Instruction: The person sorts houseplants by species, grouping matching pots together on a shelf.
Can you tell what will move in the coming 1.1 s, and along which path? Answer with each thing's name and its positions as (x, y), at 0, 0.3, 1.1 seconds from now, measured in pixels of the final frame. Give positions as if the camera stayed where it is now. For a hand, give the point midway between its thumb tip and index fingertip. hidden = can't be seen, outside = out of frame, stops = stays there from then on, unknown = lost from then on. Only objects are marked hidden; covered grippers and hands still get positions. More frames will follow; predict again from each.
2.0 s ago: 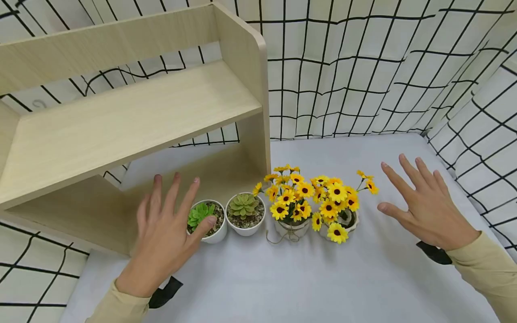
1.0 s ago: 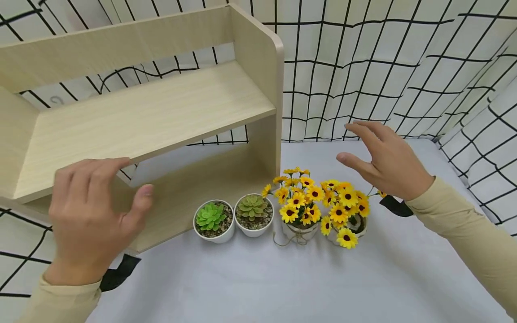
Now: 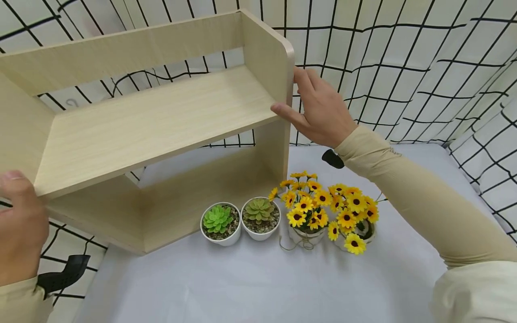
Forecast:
light wooden shelf: (166, 136) (166, 136) (178, 132)

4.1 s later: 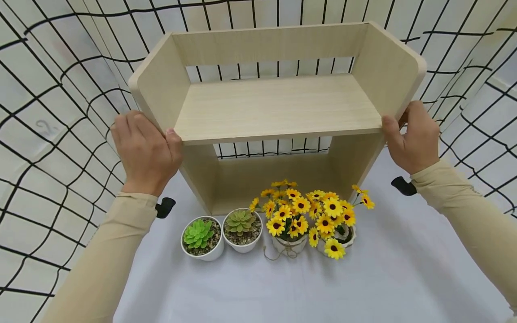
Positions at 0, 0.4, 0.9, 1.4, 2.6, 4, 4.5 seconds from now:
sunflowers in white ribbed pot: (334, 229) (334, 229) (334, 229) (334, 229) (335, 229) (346, 218) (366, 199)
right hand: (380, 114) (386, 167) (352, 222) (334, 229) (331, 230) (347, 219) (362, 199)

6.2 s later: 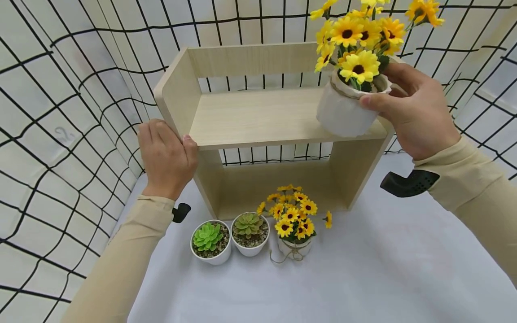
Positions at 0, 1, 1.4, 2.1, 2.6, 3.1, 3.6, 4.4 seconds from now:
sunflowers in white ribbed pot: (354, 81) (332, 77) (329, 74) (322, 69) stops
right hand: (355, 84) (330, 80) (327, 77) (320, 71) (327, 71) (342, 91) (348, 145) (325, 208)

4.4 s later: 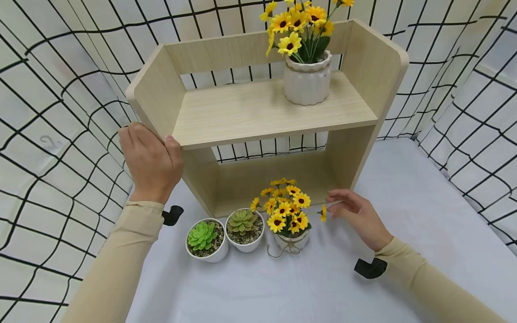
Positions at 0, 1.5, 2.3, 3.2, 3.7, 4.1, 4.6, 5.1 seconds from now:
sunflowers in white pot with twine bow: (289, 223) (289, 223) (289, 222) (286, 215) (281, 202) (276, 188) (267, 150) (243, 100)
right hand: (319, 201) (290, 223) (289, 224) (288, 216) (284, 204) (279, 192) (274, 156) (257, 106)

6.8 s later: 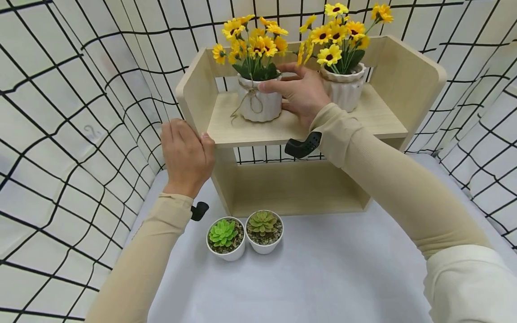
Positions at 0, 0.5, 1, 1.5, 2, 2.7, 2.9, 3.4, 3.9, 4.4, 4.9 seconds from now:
right hand: (258, 78) (258, 73) (258, 74) (258, 73) (264, 83) (279, 149) (282, 174) (277, 206) (272, 219) (265, 225) (259, 228)

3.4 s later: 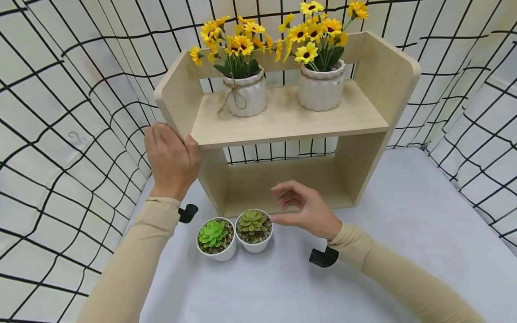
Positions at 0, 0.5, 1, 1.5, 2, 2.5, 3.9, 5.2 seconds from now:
olive-green succulent in white pot: (254, 230) (254, 230) (254, 230) (254, 229) (256, 230) (261, 230) (285, 193) (304, 174)
right hand: (263, 205) (261, 218) (255, 225) (249, 228) (249, 229) (255, 228) (279, 192) (297, 174)

